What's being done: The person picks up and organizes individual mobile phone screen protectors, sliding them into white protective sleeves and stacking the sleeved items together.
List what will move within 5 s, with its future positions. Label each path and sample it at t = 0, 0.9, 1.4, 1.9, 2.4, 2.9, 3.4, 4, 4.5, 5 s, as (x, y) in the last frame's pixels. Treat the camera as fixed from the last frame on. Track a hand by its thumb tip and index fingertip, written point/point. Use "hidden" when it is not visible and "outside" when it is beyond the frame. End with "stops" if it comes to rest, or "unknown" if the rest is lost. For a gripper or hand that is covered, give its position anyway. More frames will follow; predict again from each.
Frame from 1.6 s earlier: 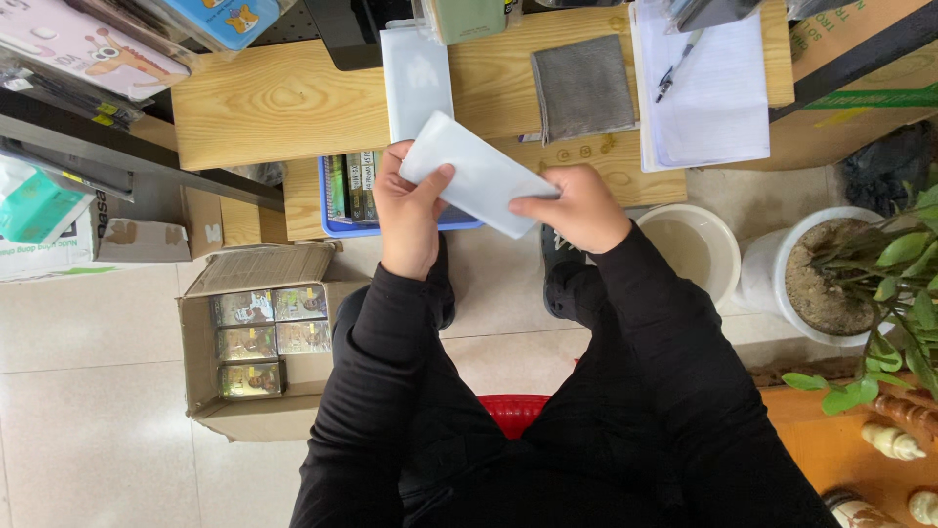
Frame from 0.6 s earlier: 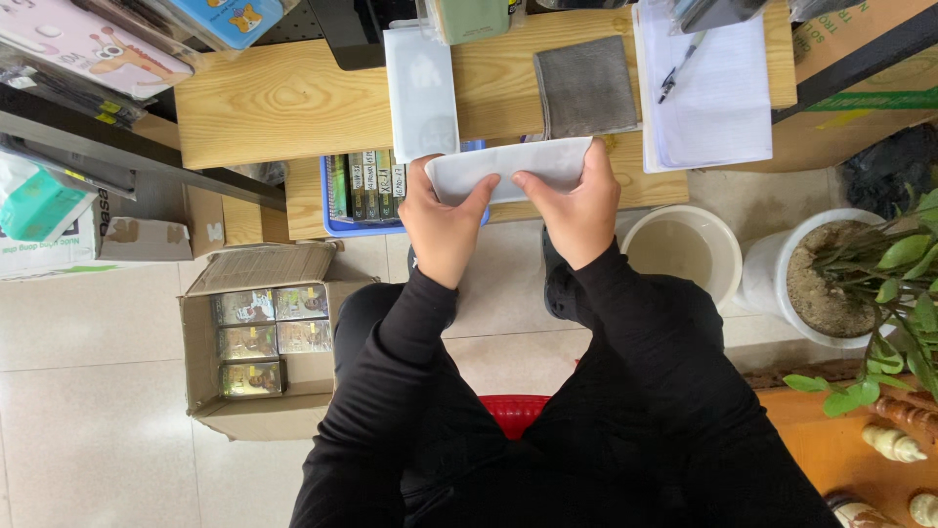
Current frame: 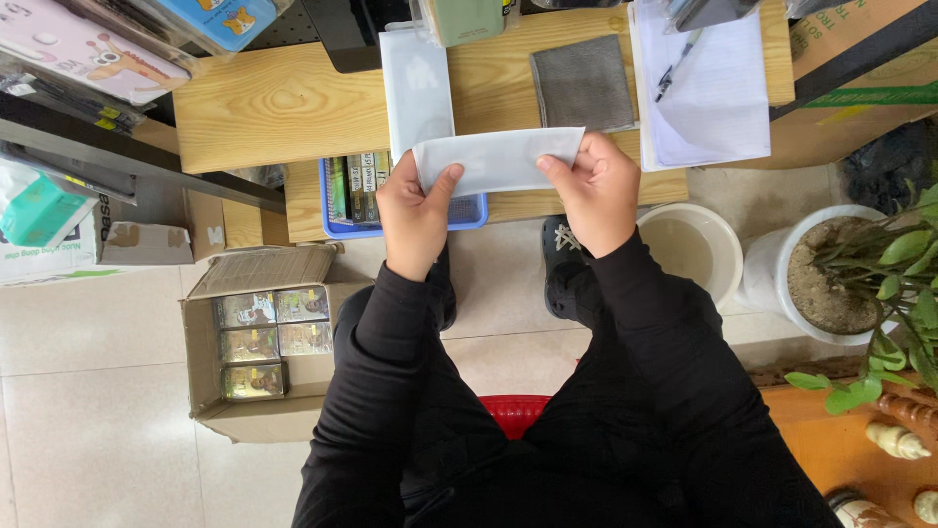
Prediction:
single white sleeved screen protector: (498, 160) (503, 160) (505, 167) (492, 157) (492, 137) (432, 108) (420, 97) hidden hidden hidden
stack of white sleeved screen protectors: (418, 91) (418, 91) (418, 91) (418, 91) (418, 91) (418, 91) (414, 95) (449, 111) (471, 127) (500, 81)
left hand: (457, 170)/(448, 163) (492, 185)/(450, 163) (497, 190)/(450, 180) (452, 165)/(445, 159) (417, 152)/(393, 126) (389, 109)/(379, 106) (412, 128)/(388, 103) (437, 151)/(408, 100) (474, 151)/(419, 109) (508, 111)/(467, 70)
right hand: (541, 162)/(555, 162) (527, 168)/(549, 157) (505, 185)/(555, 173) (534, 164)/(542, 164) (538, 159)/(535, 154) (446, 172)/(441, 143) (433, 139)/(459, 105) (461, 133)/(469, 125) (479, 173)/(481, 145) (506, 116)/(530, 84)

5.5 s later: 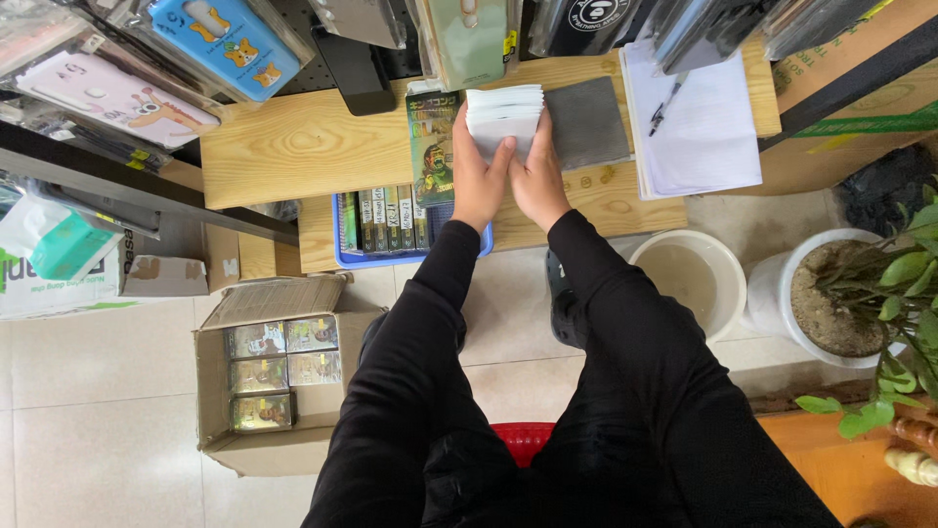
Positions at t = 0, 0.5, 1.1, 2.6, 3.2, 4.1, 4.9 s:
stack of white sleeved screen protectors: (504, 122) (504, 125) (480, 159) (476, 197) (485, 193) stops
left hand: (511, 143)/(469, 105) (511, 142)/(471, 102) (488, 160)/(465, 145) (470, 216)/(489, 190) (474, 231)/(467, 187) (489, 229)/(469, 181) (485, 229)/(467, 178)
right hand: (505, 147)/(535, 106) (504, 147)/(526, 111) (551, 141)/(552, 126) (508, 206)/(527, 203) (550, 191)/(554, 202) (524, 204)/(528, 207) (526, 203)/(524, 202)

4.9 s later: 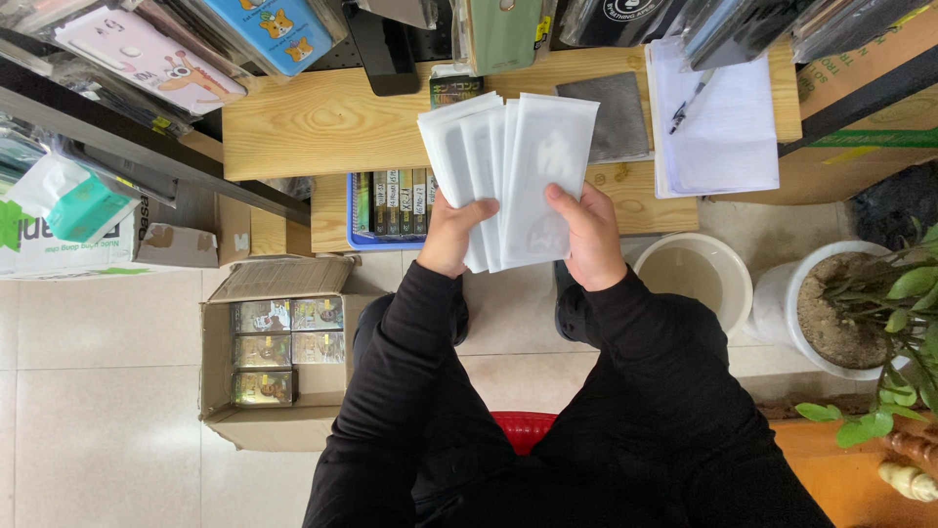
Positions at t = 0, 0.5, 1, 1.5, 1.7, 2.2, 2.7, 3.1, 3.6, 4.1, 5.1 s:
left hand: (504, 213)/(489, 162) (493, 206)/(479, 162) (483, 197)/(472, 156) (505, 198)/(481, 154) (486, 189)/(472, 152) (499, 194)/(480, 157) (481, 186)/(476, 157) (498, 188)/(482, 158) (486, 186)/(479, 157) (475, 179)/(477, 157) (478, 174)/(482, 161)
right hand: (547, 188)/(546, 188) (567, 174)/(561, 168) (572, 173)/(574, 164) (547, 186)/(552, 176) (561, 181)/(567, 171) (544, 187)/(551, 175) (562, 178)/(568, 167) (546, 184)/(554, 171) (557, 180)/(566, 166) (568, 175)/(575, 162) (557, 180)/(567, 160)

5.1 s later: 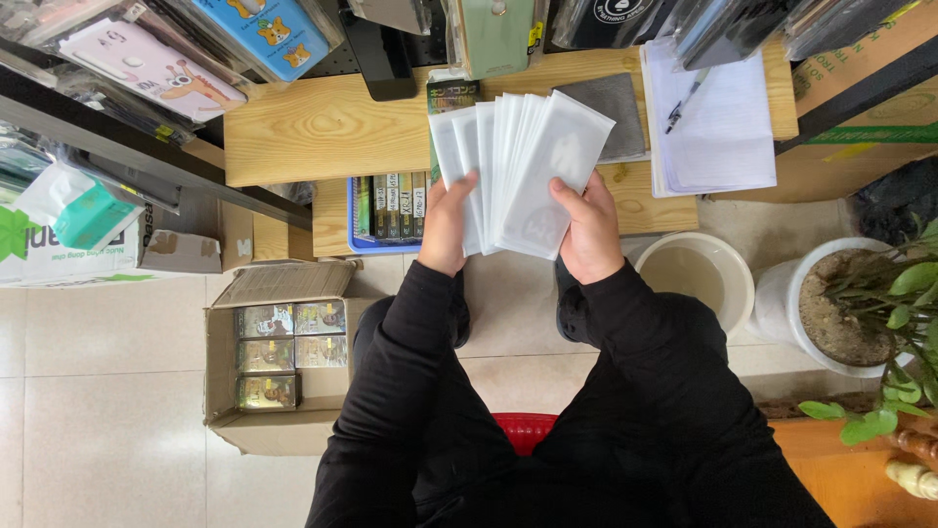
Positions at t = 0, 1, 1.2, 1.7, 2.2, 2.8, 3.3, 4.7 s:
stack of white sleeved screen protectors: (517, 172) (555, 136) (535, 111) (529, 107) (527, 111) (522, 123) (520, 119) (566, 453)
green printed screen protector box: (450, 98) (450, 98) (450, 98) (450, 98) (450, 98) (450, 98) (450, 98) (511, 468)
left hand: (474, 177)/(479, 164) (547, 171)/(527, 142) (529, 143)/(507, 97) (519, 138)/(493, 80) (538, 143)/(504, 95) (557, 143)/(485, 95) (570, 140)/(481, 87) (507, 461)/(505, 409)
right hand: (552, 181)/(563, 162) (550, 166)/(570, 127) (529, 149)/(555, 105) (520, 133)/(556, 85) (520, 144)/(546, 110) (520, 139)/(520, 120) (525, 145)/(530, 158) (558, 470)/(549, 430)

